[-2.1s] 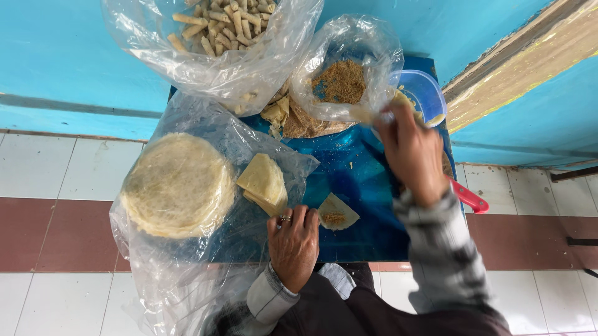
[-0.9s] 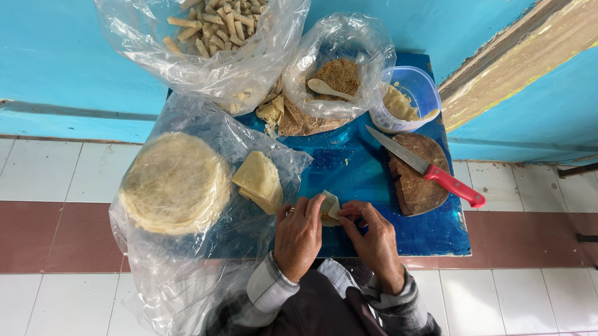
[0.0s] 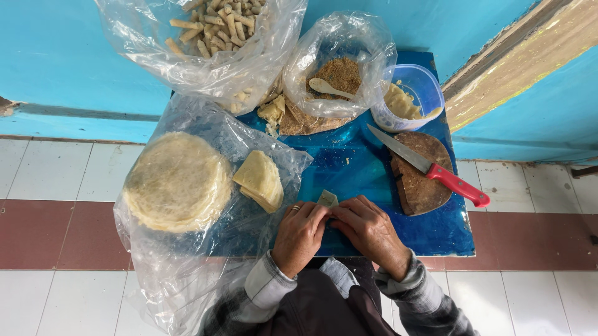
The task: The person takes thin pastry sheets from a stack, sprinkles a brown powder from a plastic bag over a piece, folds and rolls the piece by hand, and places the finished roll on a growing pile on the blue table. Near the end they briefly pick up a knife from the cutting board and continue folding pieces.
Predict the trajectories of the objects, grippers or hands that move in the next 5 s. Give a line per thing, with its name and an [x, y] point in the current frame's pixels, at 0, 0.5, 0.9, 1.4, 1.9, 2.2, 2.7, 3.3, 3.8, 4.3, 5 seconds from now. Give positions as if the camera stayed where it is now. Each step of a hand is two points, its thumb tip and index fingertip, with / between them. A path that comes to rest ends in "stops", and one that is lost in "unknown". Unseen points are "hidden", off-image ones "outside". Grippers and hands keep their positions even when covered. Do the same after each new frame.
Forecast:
thin pastry piece for a roll: [328, 203] [327, 203] [330, 205] [328, 200] [328, 200] [330, 206] [330, 204] [331, 200] [334, 196] [267, 10] hidden
left hand: [325, 218]/[326, 210] [327, 222]/[327, 213] [329, 227]/[330, 218] [324, 213]/[321, 209] [324, 213]/[323, 206] [325, 218]/[325, 212] [328, 216]/[327, 208] [322, 211]/[326, 200] [326, 200]/[323, 197] [288, 216]/[288, 211] [263, 210]/[260, 194]
right hand: [336, 227]/[332, 210] [332, 217]/[333, 210] [336, 224]/[338, 211] [330, 210]/[331, 204] [333, 216]/[331, 206] [333, 215]/[337, 209] [335, 212]/[336, 205] [343, 213]/[336, 199] [335, 208]/[334, 187] [285, 20]/outside [270, 172]/[268, 161]

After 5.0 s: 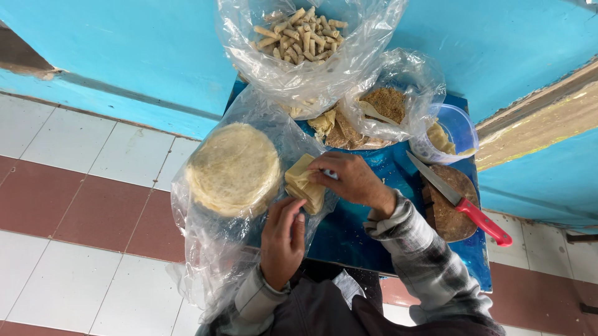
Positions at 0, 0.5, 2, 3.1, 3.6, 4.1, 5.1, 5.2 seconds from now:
small stack of pastry wedges: [301, 174] [325, 148] [326, 225] [364, 241] [358, 240] [356, 246] [367, 207] [367, 207]
left hand: [303, 213]/[303, 198] [314, 213]/[314, 191] [301, 228]/[312, 217] [330, 235]/[342, 221] [332, 236]/[350, 225] [344, 245]/[349, 235] [358, 237]/[359, 220] [355, 237]/[357, 220]
right hand: [312, 179]/[311, 169] [340, 145]/[333, 143] [350, 192]/[363, 161] [391, 252]/[398, 236] [366, 249]/[381, 246] [362, 253]/[377, 232] [370, 228]/[373, 216] [367, 226]/[372, 215]

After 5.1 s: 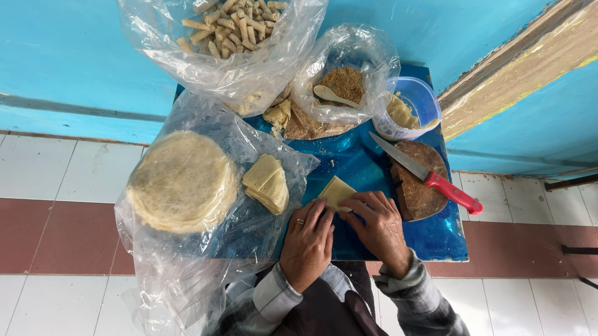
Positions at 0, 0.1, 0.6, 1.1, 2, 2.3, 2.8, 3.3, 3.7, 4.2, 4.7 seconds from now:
thin pastry piece for a roll: hidden hidden hidden [382, 176] [337, 236] [345, 261] [351, 235] [334, 195] [336, 197] [343, 199] [344, 199]
left hand: [332, 227]/[330, 210] [329, 228]/[328, 210] [343, 238]/[339, 210] [341, 236]/[336, 210] [333, 245]/[329, 212] [338, 276]/[338, 239] [342, 237]/[338, 234] [331, 206]/[326, 200] [332, 205]/[328, 199] [334, 211]/[329, 204] [340, 213]/[334, 203]
right hand: [343, 216]/[344, 203] [340, 214]/[343, 202] [344, 197]/[346, 192] [387, 179]/[389, 176] [359, 247]/[363, 232] [351, 263]/[341, 254] [358, 224]/[359, 217] [343, 195]/[346, 191] [343, 192]/[347, 187] [368, 169]/[373, 159] [382, 129]/[391, 126]

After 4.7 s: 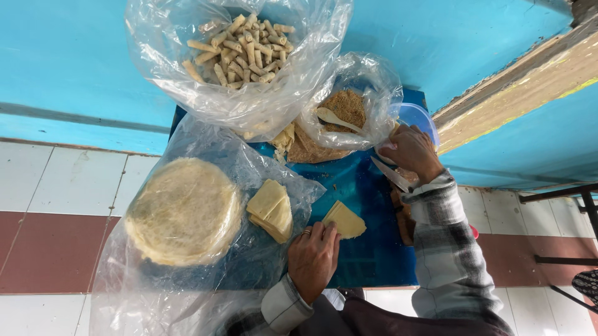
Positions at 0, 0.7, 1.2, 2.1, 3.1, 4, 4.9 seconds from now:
small cream plastic spoon: [335, 119] [335, 119] [335, 119] [335, 119] [331, 117] [323, 131] [359, 213]
right hand: [378, 149]/[387, 146] [359, 227]/[340, 207] [369, 218]/[345, 205] [397, 158]/[403, 147] [331, 116]/[345, 114] [327, 132]/[325, 131] [367, 210]/[366, 205]

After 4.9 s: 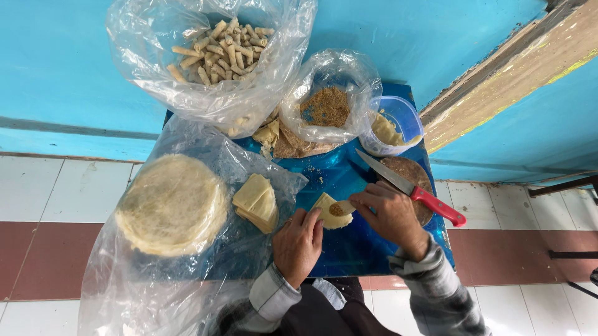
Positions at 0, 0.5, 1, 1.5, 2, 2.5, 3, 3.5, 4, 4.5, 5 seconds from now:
small cream plastic spoon: [348, 206] [342, 210] [341, 213] [340, 215] [339, 214] [364, 158] [321, 98] stops
left hand: [323, 221]/[319, 210] [319, 218]/[315, 206] [313, 223]/[307, 219] [319, 222]/[312, 220] [316, 222]/[311, 220] [319, 222]/[314, 221] [323, 223]/[320, 220] [323, 223]/[320, 220] [322, 222]/[319, 219] [326, 227]/[328, 218] [321, 217]/[320, 214]
right hand: [355, 202]/[353, 198] [357, 212]/[347, 201] [360, 217]/[348, 205] [363, 219]/[348, 205] [362, 219]/[349, 206] [377, 157]/[374, 146] [348, 193]/[348, 191] [347, 219]/[356, 214] [346, 220]/[352, 216] [341, 226]/[339, 215] [334, 227]/[329, 212]

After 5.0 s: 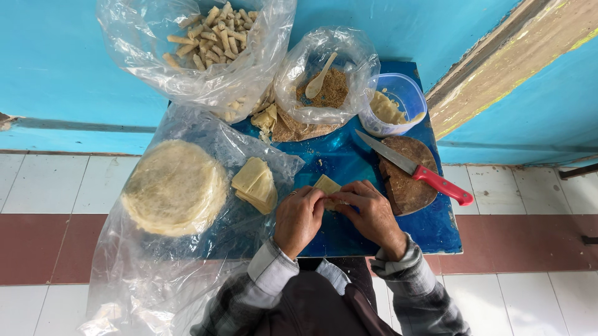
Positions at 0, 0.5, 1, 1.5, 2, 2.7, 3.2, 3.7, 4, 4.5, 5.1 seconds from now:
thin pastry piece for a roll: [327, 189] [327, 188] [329, 185] [327, 183] [328, 180] [329, 177] [328, 174] [333, 171] [332, 187] [333, 207] [315, 210]
left hand: [323, 200]/[322, 197] [329, 200]/[323, 198] [324, 187]/[321, 183] [322, 193]/[322, 190] [322, 191]/[325, 178] [320, 186]/[322, 177] [319, 182]/[320, 173] [327, 174]/[326, 172] [330, 189]/[327, 187] [332, 214]/[330, 199] [311, 215]/[314, 197]
right hand: [337, 209]/[332, 195] [334, 198]/[333, 192] [335, 202]/[333, 192] [331, 189]/[335, 180] [332, 186]/[332, 182] [331, 187]/[333, 179] [333, 179]/[334, 170] [334, 181]/[336, 167] [337, 193]/[339, 184] [334, 215]/[341, 199] [386, 126]/[390, 123]

